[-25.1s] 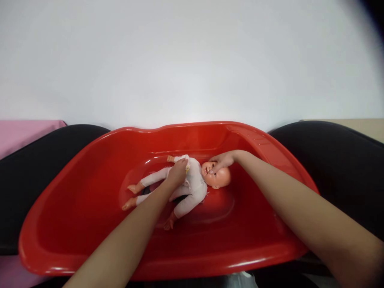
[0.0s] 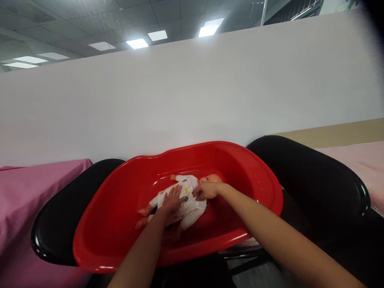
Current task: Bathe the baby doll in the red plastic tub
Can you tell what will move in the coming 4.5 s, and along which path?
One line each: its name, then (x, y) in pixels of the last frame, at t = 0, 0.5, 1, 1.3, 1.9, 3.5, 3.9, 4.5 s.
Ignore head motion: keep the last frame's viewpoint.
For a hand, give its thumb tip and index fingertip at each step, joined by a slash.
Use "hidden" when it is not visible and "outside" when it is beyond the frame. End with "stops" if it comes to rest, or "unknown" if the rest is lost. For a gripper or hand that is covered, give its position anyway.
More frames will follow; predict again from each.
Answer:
baby doll with white body: (185, 198) (185, 198) (185, 197) (186, 197) (188, 197) (194, 197) stops
white patterned washcloth: (182, 199) (180, 201) (163, 203) (167, 202) (171, 203) (182, 201) (170, 201) hidden
left hand: (184, 198)/(181, 187) (179, 197)/(176, 187) (163, 211)/(160, 194) (171, 202)/(171, 187) (174, 195)/(177, 187) (189, 197)/(190, 187) (177, 194)/(177, 188) unknown
right hand: (199, 201)/(194, 201) (207, 201)/(195, 182) (209, 200)/(196, 181) (209, 200)/(196, 183) (207, 200)/(198, 184) (207, 198)/(206, 187) stops

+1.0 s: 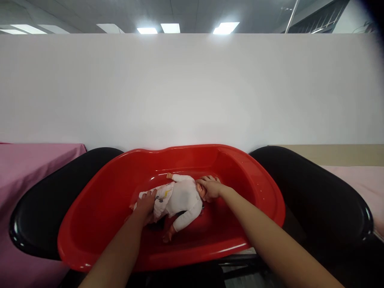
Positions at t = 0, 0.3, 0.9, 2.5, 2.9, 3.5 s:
baby doll with white body: (182, 197) (183, 197) (185, 197) (191, 198) stops
white patterned washcloth: (158, 201) (163, 200) (166, 202) (179, 201) (166, 199) hidden
left hand: (157, 209)/(156, 190) (167, 200)/(168, 185) (171, 193)/(174, 186) (187, 197)/(188, 187) (174, 193)/(174, 187) unknown
right hand: (207, 203)/(195, 182) (207, 204)/(195, 184) (205, 203)/(197, 185) (205, 201)/(205, 189) stops

